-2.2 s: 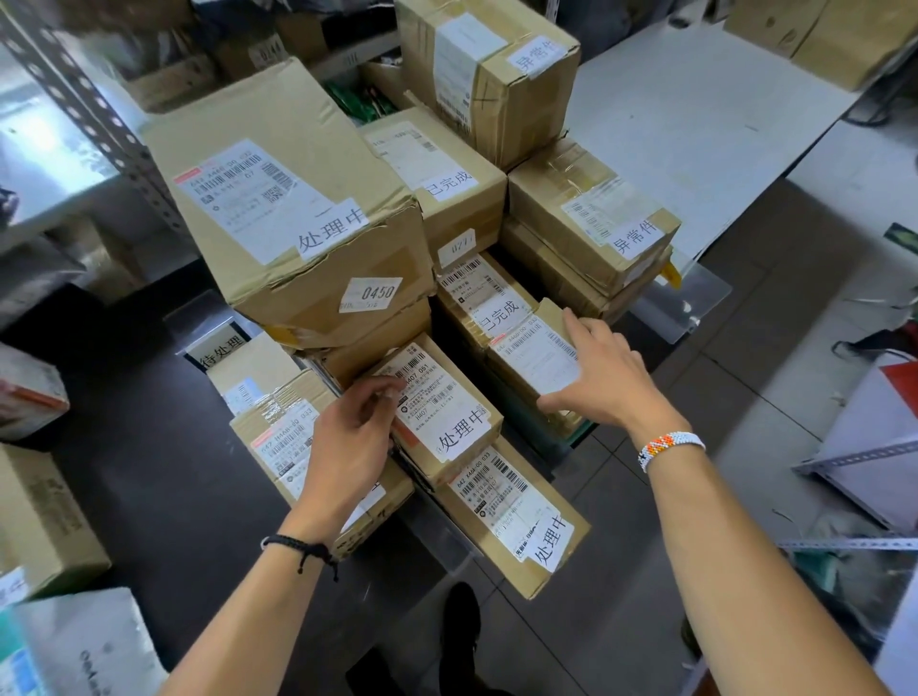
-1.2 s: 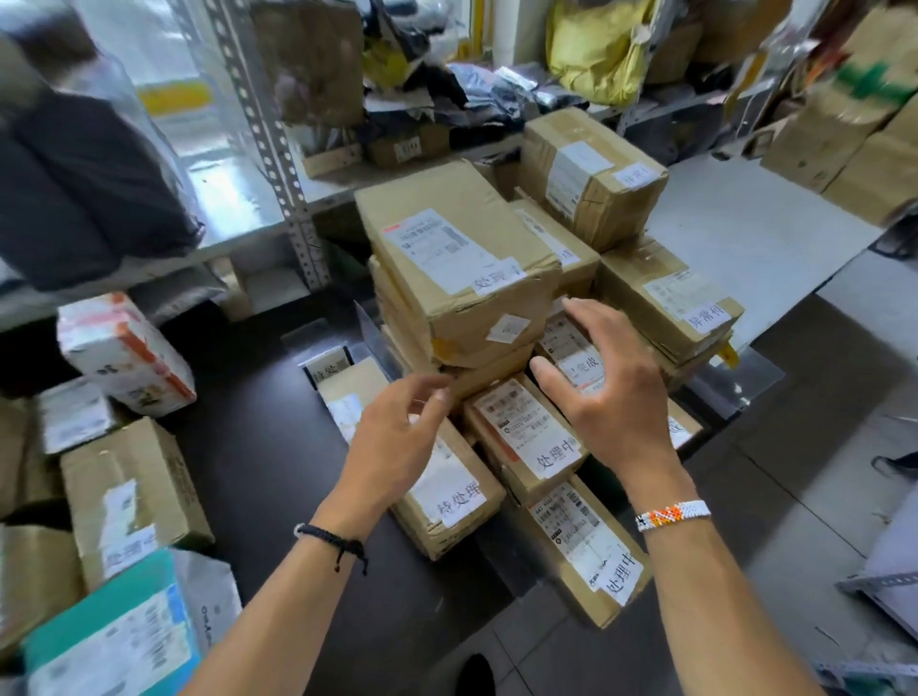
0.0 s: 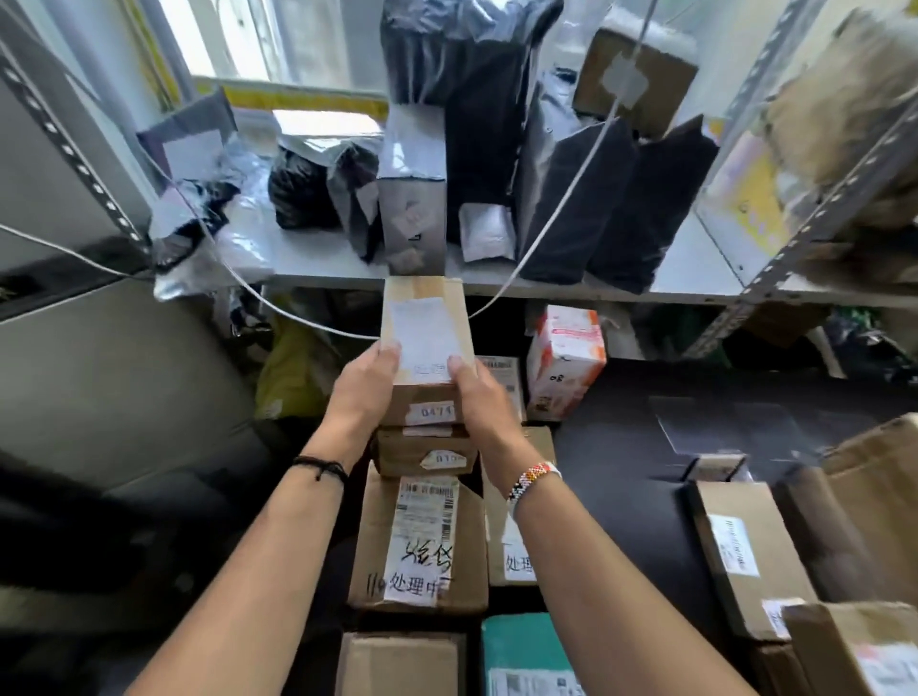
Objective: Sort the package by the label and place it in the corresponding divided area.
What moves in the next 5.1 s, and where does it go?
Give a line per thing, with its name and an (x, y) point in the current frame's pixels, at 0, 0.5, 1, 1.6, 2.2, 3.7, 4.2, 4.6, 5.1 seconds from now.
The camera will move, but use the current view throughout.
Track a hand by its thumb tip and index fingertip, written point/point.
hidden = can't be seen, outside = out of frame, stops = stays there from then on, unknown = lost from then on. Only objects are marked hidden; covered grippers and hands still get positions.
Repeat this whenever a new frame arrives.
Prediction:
long brown box with large white 处理中 label: (426, 344) (546, 298) outside outside outside outside outside outside outside
left hand: (396, 343)/(414, 354) (497, 334)/(487, 292) outside/(903, 419) outside outside outside outside outside (893, 581)/(892, 641)
right hand: (451, 352)/(445, 356) (602, 355)/(622, 310) outside outside outside outside outside outside outside

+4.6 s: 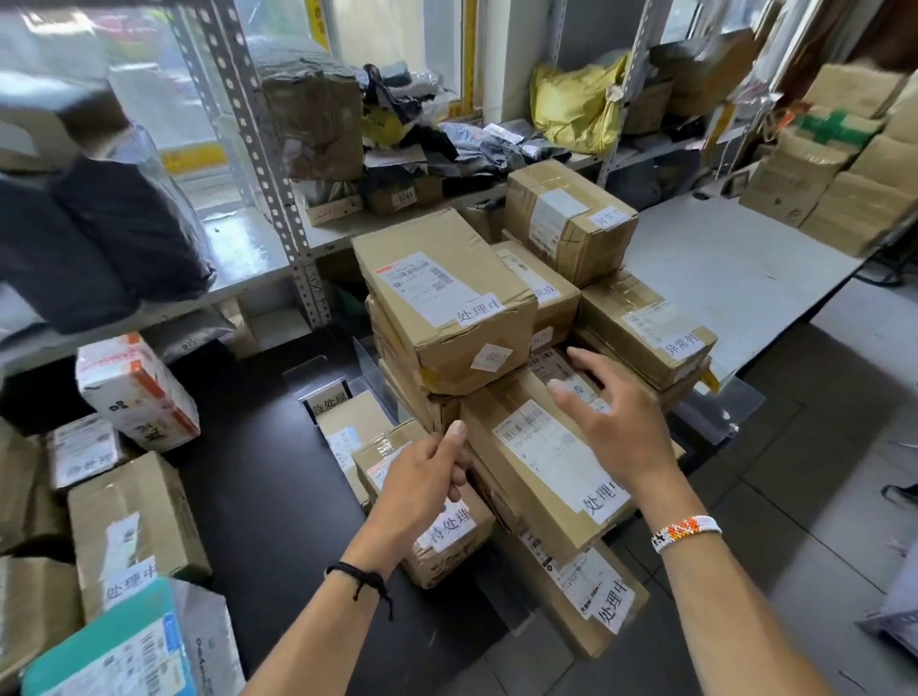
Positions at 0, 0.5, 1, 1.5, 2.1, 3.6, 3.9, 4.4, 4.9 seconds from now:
brown box with blue-cornered 已完成 label: outside outside outside outside outside (640, 283) (665, 296) (657, 362) (576, 358)
left hand: (455, 421)/(470, 462) (230, 420)/(257, 457) outside outside outside (598, 331)/(566, 309) (639, 336)/(598, 322) (620, 406)/(609, 382) (592, 409)/(586, 406)
right hand: (552, 382)/(564, 350) (231, 424)/(244, 396) outside outside outside/(31, 401) (685, 337)/(697, 294) (672, 353)/(726, 285) (658, 417)/(660, 332) (566, 400)/(580, 339)

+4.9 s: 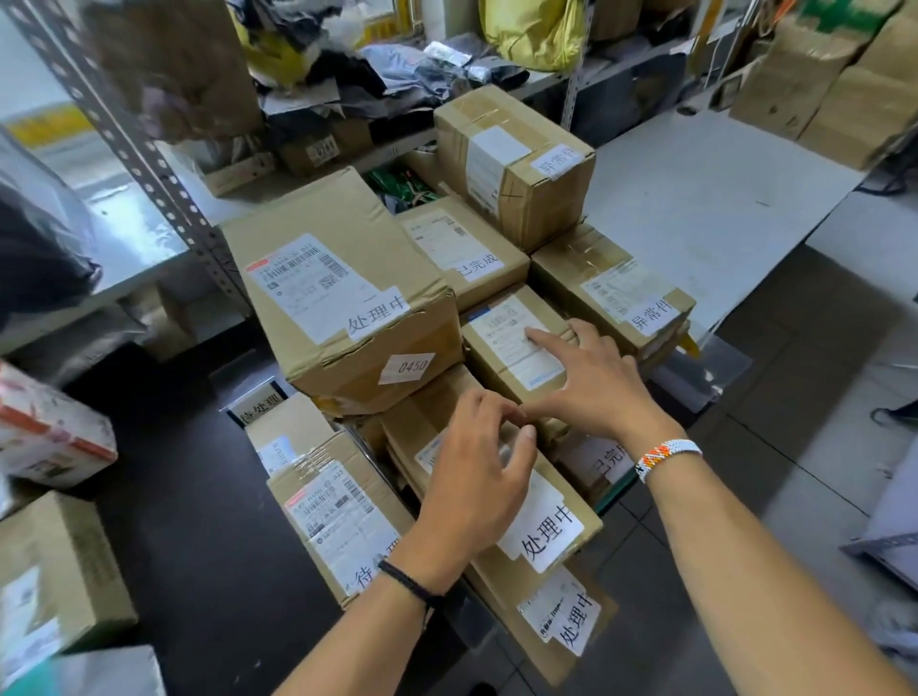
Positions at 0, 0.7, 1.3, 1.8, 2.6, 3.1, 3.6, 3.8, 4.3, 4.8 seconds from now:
brown box with blue-cornered 已完成 label: (522, 349) (521, 374) stops
white and orange carton: (50, 428) (50, 428) (50, 428) (40, 409) (64, 386) outside (3, 437) outside outside (380, 321)
left hand: (534, 424)/(528, 420) (509, 401)/(495, 353) outside outside outside outside unknown
right hand: (511, 403)/(528, 322) (522, 321)/(543, 257) outside outside outside outside outside outside outside (530, 427)/(557, 368)

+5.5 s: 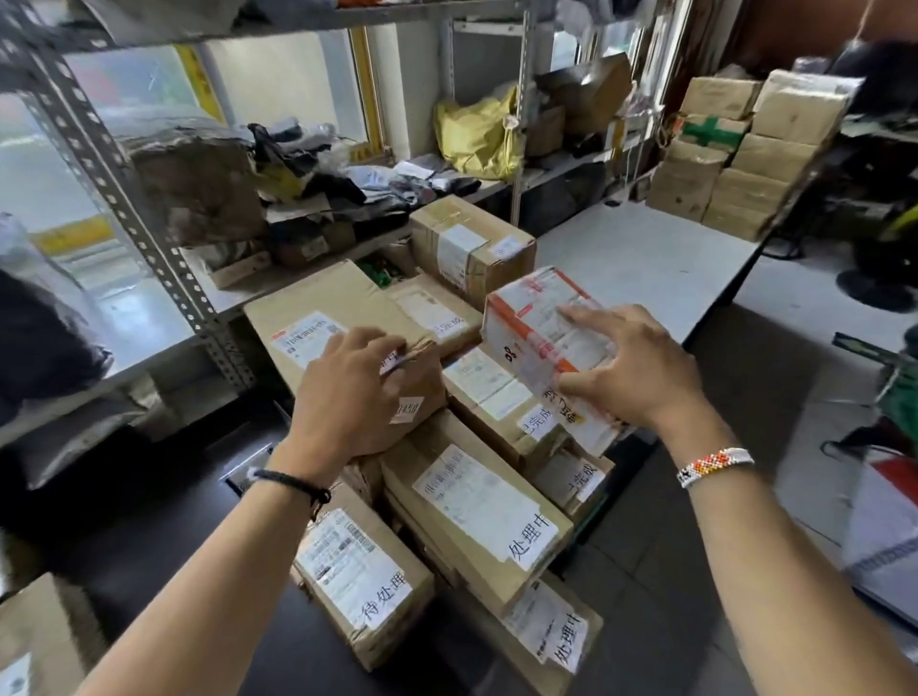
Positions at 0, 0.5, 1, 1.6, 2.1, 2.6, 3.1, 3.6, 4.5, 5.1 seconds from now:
white and orange carton: (556, 352) (493, 361) (501, 371) stops
left hand: (406, 366)/(403, 333) (402, 365)/(405, 334) (401, 367)/(402, 336) (400, 368)/(402, 337) (400, 363)/(401, 336) (239, 404)/(239, 370) outside outside outside outside
right hand: (552, 372)/(564, 299) (471, 377)/(483, 322) (455, 437)/(481, 388) (444, 536)/(441, 470) (420, 520)/(433, 452) (277, 535)/(293, 469) outside outside outside (119, 170)/(116, 102)

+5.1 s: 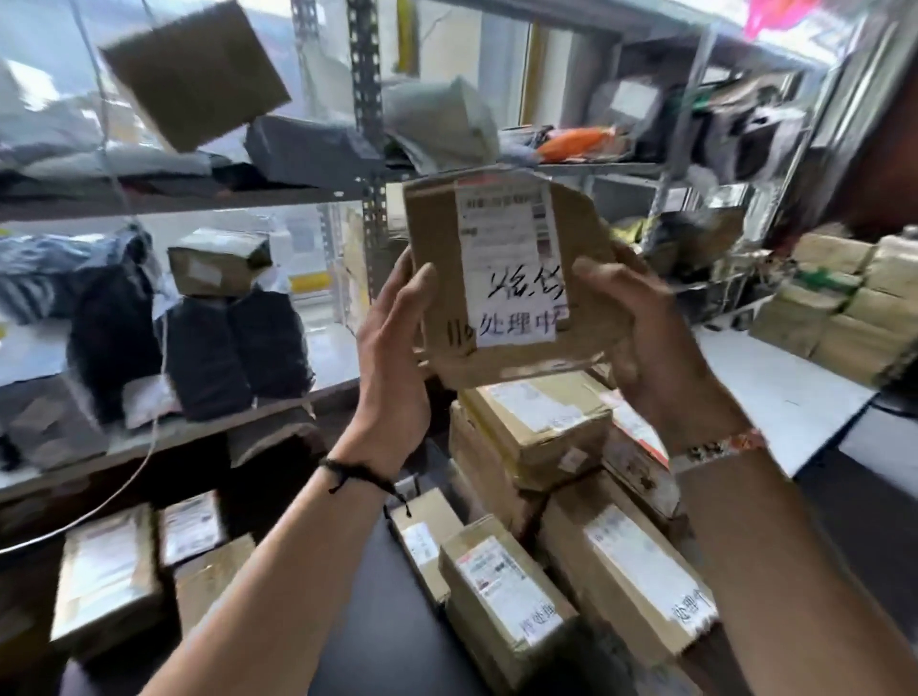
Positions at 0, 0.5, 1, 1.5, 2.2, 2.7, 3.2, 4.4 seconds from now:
dented brown box with black handwriting: (514, 276) (614, 291) (579, 327) (610, 424) (626, 471) (602, 487) (601, 487) (625, 512)
left hand: (440, 276)/(440, 260) (576, 273)/(548, 268) (552, 318)/(564, 321) (599, 399)/(564, 408) (634, 462)/(591, 455) (610, 475)/(576, 473) (613, 468)/(568, 466) (192, 529)/(156, 530)
right hand: (573, 277)/(563, 244) (691, 270)/(664, 264) (647, 307)/(616, 312) (687, 382)/(657, 395) (716, 429)/(685, 438) (664, 442)/(653, 446) (655, 441)/(661, 423) (227, 552)/(260, 496)

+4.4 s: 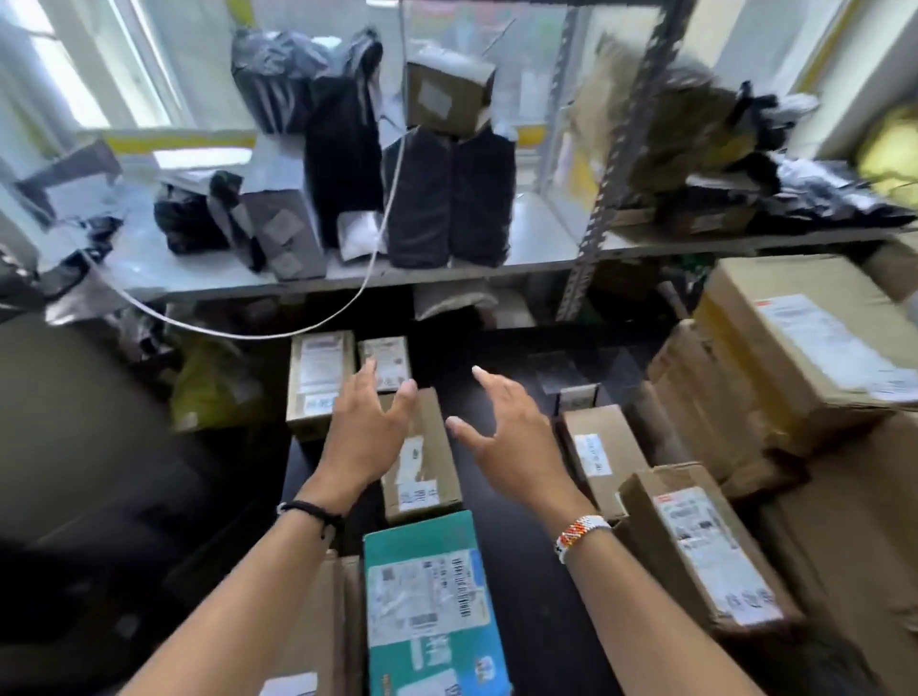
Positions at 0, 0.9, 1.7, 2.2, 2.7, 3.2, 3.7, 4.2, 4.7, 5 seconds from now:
taped brown box with torn label: (417, 456) (530, 391) (916, 182) (811, 228) (747, 310) (782, 320) (782, 320) hidden hidden hidden
teal and blue box: (430, 606) (430, 606) (430, 606) (430, 606) (430, 606) (430, 606) (430, 606) (430, 606) (432, 595) (425, 570)
left hand: (415, 380)/(377, 367) (491, 395)/(484, 378) outside outside (909, 312)/(865, 330) (734, 287)/(700, 266) (412, 341)/(401, 330) (422, 521)/(416, 477) (426, 535)/(433, 520) (424, 485)/(424, 492)
right hand: (448, 415)/(475, 367) (554, 411)/(550, 396) outside outside outside (803, 263)/(817, 227) (415, 339)/(437, 314) (418, 467)/(443, 447) (454, 529)/(483, 493) (470, 528)/(460, 546)

